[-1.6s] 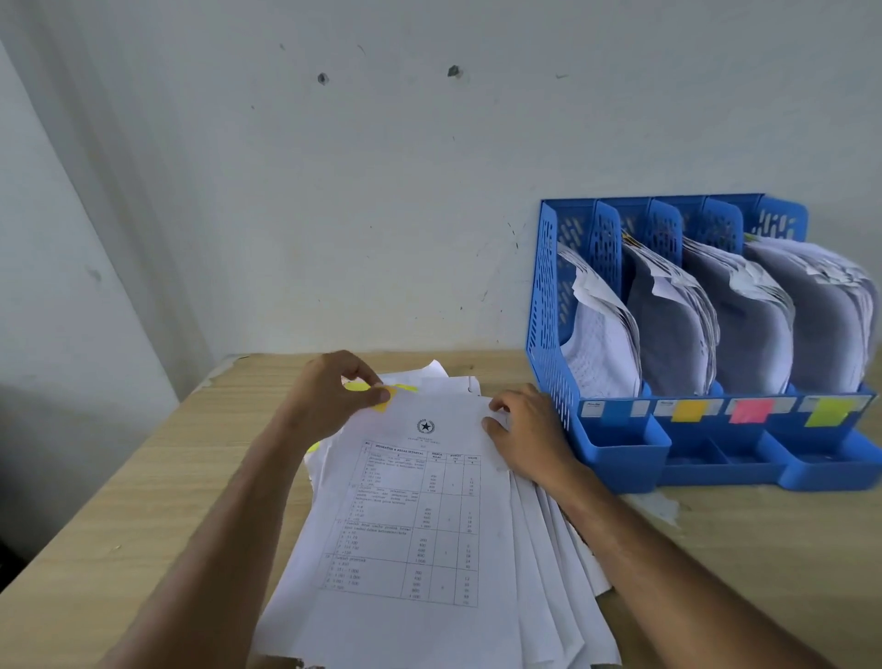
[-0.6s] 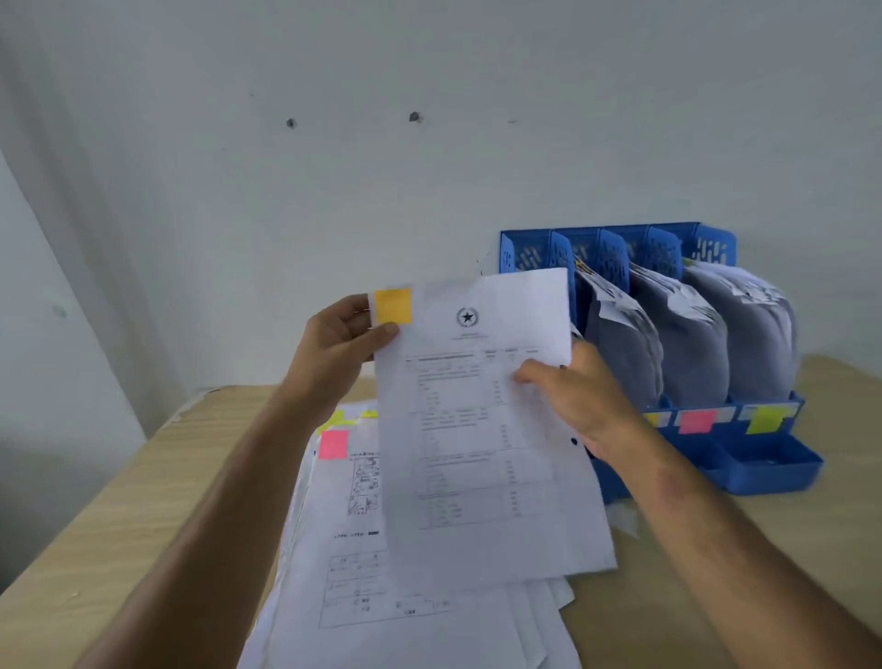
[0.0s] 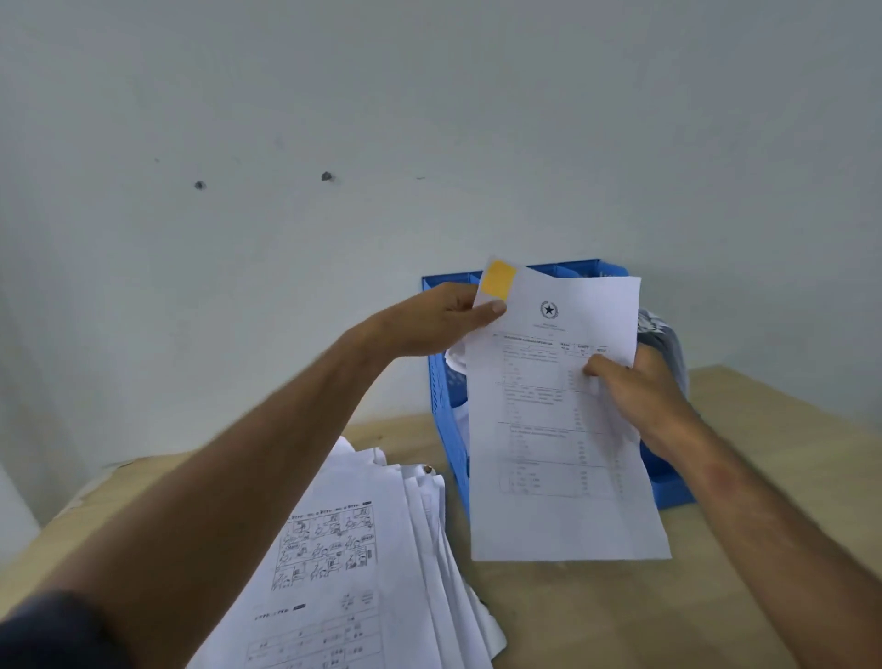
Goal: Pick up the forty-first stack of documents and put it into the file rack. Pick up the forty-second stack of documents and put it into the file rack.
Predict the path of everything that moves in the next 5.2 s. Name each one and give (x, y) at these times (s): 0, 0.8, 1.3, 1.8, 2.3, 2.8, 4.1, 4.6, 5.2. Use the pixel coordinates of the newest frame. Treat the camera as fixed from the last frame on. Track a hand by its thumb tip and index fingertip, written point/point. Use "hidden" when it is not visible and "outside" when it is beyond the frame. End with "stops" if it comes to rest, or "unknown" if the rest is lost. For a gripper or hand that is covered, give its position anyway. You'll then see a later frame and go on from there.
document with star emblem and orange tab: (562, 414) (598, 342) (542, 335) (547, 351) (545, 365) (536, 370) (536, 370) (536, 370) hidden
comic worksheet with pink tab: (324, 586) (324, 586) (324, 586) (324, 586) (324, 586) (324, 586) (323, 616) (317, 597) (419, 465)
left hand: (501, 307)/(506, 322) (529, 298)/(523, 305) (545, 280)/(534, 209) (523, 279)/(517, 273) (514, 287)/(520, 292) (517, 336)/(516, 286) (257, 505)/(261, 495) (258, 481)/(254, 484) (329, 338)/(329, 353)
right hand: (588, 365)/(581, 351) (619, 336)/(631, 321) (568, 341)/(577, 333) (578, 383)/(578, 384) (576, 386)/(589, 404) (531, 367)/(557, 391) (393, 463)/(395, 478) (379, 426)/(395, 452) (462, 420)/(452, 391)

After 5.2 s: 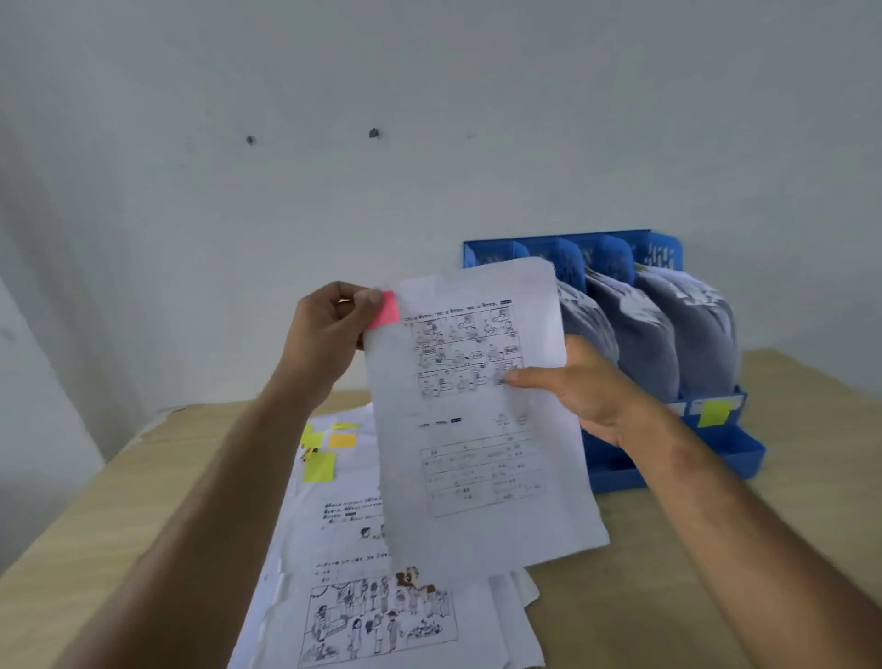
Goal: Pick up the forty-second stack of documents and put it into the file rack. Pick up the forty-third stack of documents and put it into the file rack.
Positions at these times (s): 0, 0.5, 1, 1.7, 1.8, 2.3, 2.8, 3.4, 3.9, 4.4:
comic worksheet with pink tab: (475, 414) (683, 366) (686, 353) (725, 316) (708, 307) (645, 304) (644, 322) (650, 341) (640, 339) (640, 339)
left hand: (377, 295)/(377, 309) (615, 277)/(615, 296) (617, 308)/(606, 320) (642, 349)/(590, 347) (650, 333)/(596, 338) (661, 293)/(622, 199) (635, 253)/(609, 242) (634, 287)/(636, 261) (554, 285)/(552, 289) (344, 465)/(344, 438)
right hand: (506, 381)/(496, 354) (680, 354)/(671, 329) (703, 329)/(691, 320) (762, 318)/(770, 290) (753, 309)/(759, 290) (665, 335)/(677, 314) (666, 363)/(671, 369) (672, 363)/(679, 383) (563, 332)/(581, 351) (400, 451)/(409, 423)

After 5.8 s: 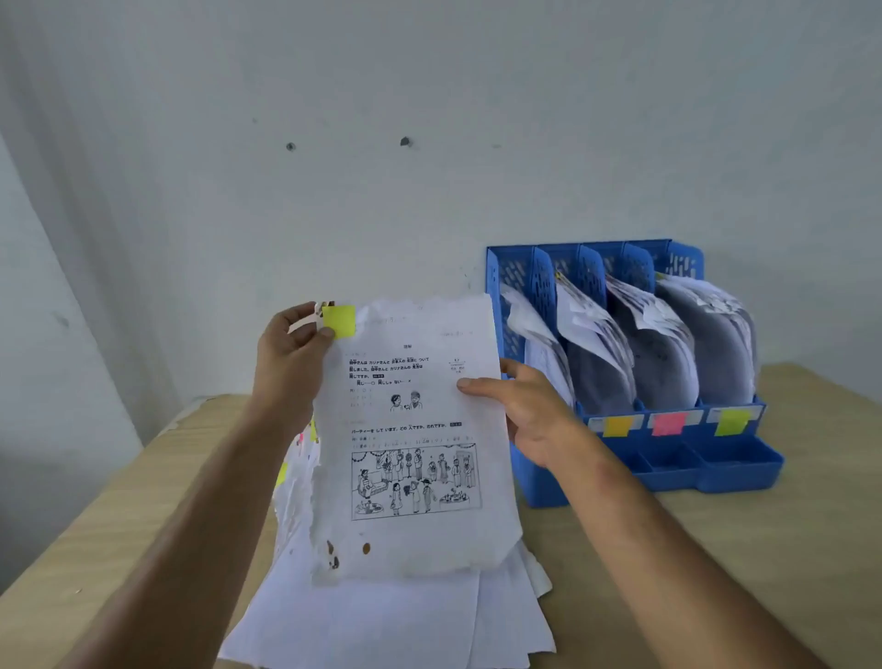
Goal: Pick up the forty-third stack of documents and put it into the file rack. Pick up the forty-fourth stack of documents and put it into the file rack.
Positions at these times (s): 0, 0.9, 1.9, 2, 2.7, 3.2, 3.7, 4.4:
torn illustrated worksheet with yellow-green tab: (411, 435) (685, 362) (789, 324) (783, 330) (704, 284) (703, 321) (706, 337) (720, 342)
left hand: (327, 331)/(320, 308) (632, 257)/(614, 275) (745, 300)/(725, 295) (749, 302)/(718, 302) (728, 233)/(652, 211) (720, 237)/(699, 233) (707, 274)/(692, 245) (668, 295)/(662, 267)
right hand: (458, 386)/(467, 369) (756, 331)/(729, 347) outside/(875, 306) (876, 303)/(865, 306) (747, 307)/(752, 288) (730, 370)/(738, 358) (747, 344)/(777, 353) (673, 320)/(689, 317)

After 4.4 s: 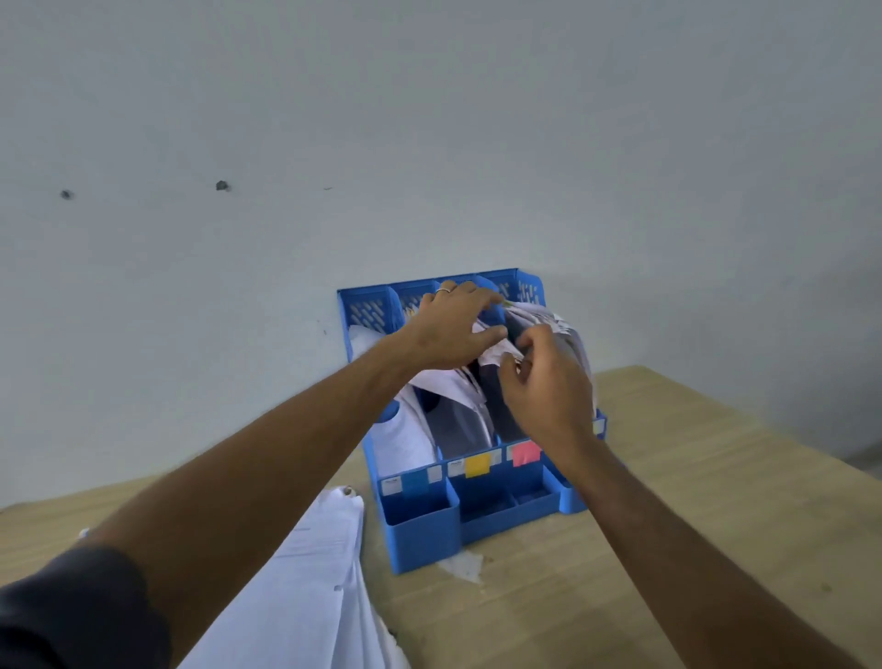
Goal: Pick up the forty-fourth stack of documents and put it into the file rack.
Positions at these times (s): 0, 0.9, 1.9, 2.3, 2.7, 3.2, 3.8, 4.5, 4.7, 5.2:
mostly blank form with orange tab: (289, 600) (289, 600) outside (221, 556) (361, 494) (446, 406) (517, 361) (453, 339) (445, 357) (456, 390)
left hand: (503, 328)/(498, 301) (218, 578)/(199, 503) (198, 513)/(195, 499) (185, 408)/(185, 408) (298, 348)/(299, 346) (383, 326)/(385, 299) (472, 353)/(459, 348) (466, 313)/(426, 228) (454, 302)/(447, 246) (441, 344)/(446, 280)
right hand: (508, 353)/(522, 349) (218, 603)/(279, 534) (265, 485)/(277, 486) (330, 411)/(360, 389) (419, 416)/(415, 409) (494, 369)/(491, 362) (559, 314)/(569, 318) (486, 332)/(493, 328) (478, 376)/(479, 360) (483, 374)/(506, 380)

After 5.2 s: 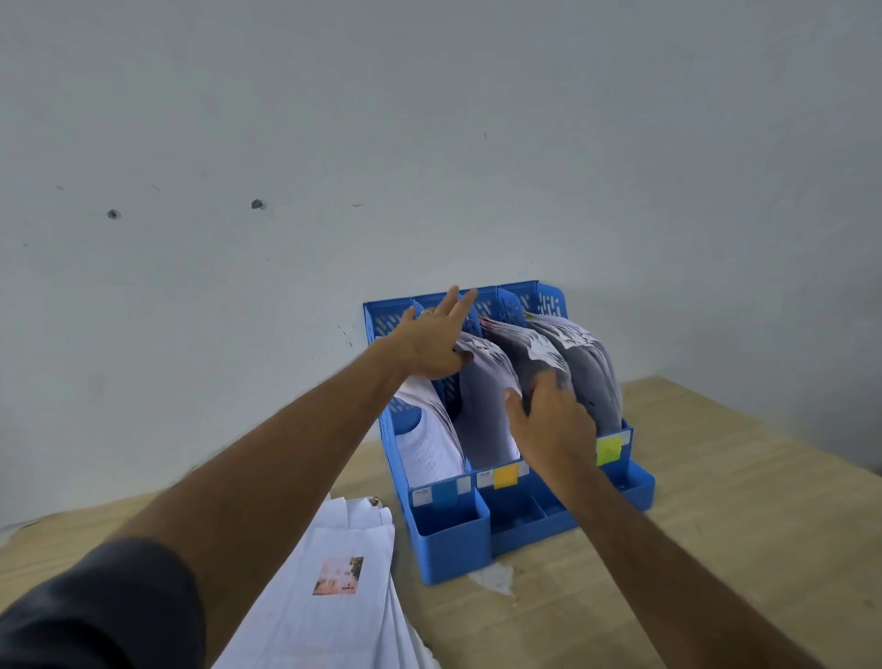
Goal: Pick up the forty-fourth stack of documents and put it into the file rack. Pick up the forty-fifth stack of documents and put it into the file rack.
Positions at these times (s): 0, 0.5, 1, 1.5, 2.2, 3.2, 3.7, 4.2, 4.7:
document with QR code, photos and pink tab: (314, 607) (314, 607) (314, 607) outside (278, 560) (565, 422) (571, 395) (578, 360) (536, 358)
left hand: (469, 355)/(472, 293) (421, 375)/(425, 333) (265, 575)/(244, 510) (261, 545)/(239, 521) (238, 429)/(247, 437) (511, 314)/(501, 351) (490, 378)/(481, 378) (504, 319)/(492, 344) (516, 306)/(463, 234)
right hand: (511, 385)/(534, 391) (419, 406)/(442, 421) (286, 572)/(325, 520) (320, 534)/(325, 537) (357, 420)/(377, 408) (586, 399)/(578, 400) (633, 358)/(620, 369) (621, 364)/(627, 361) (564, 367)/(566, 345)

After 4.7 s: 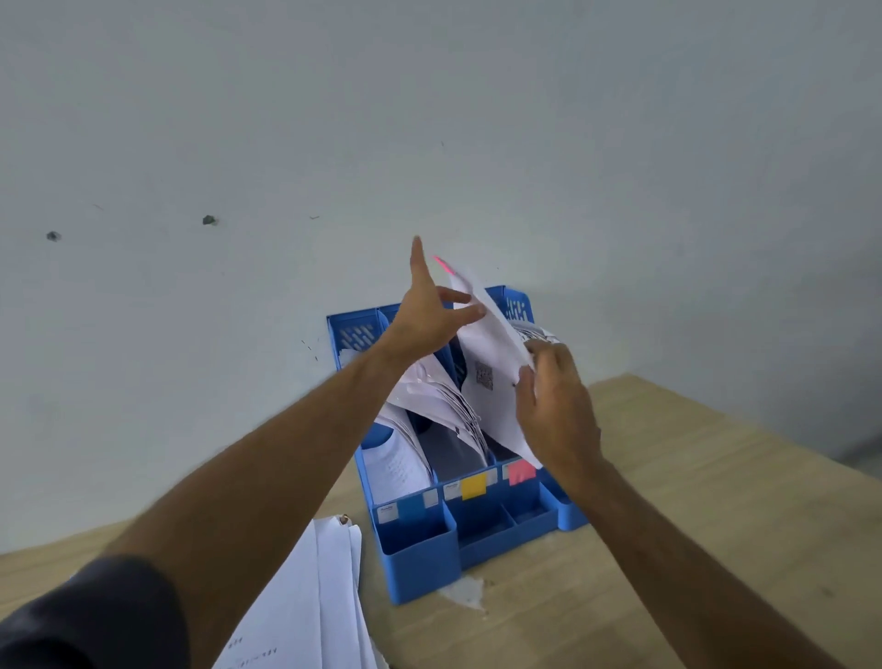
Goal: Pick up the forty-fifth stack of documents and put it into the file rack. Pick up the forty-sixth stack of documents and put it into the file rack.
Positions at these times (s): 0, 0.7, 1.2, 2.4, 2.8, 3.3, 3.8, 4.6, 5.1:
document with QR code, photos and pink tab: (496, 366) (498, 380) (493, 396) (493, 396) (493, 396) (493, 396) (493, 396) hidden hidden
document with blue stamp and yellow-green tab: (283, 621) (283, 621) (283, 621) outside outside outside (98, 634) (490, 448) (597, 404)
left hand: (477, 313)/(422, 243) (483, 338)/(450, 317) (469, 350)/(469, 311) (151, 582)/(139, 581) (144, 559)/(153, 543) (151, 604)/(171, 561) (118, 466)/(129, 458) (441, 340)/(449, 343) (523, 375)/(518, 370)
right hand: (527, 373)/(528, 350) (525, 405)/(531, 413) (492, 404)/(505, 416) (294, 511)/(294, 522) (291, 510)/(291, 517) (279, 574)/(301, 530) (268, 488)/(295, 468) (552, 392)/(546, 397) (629, 366)/(627, 371)

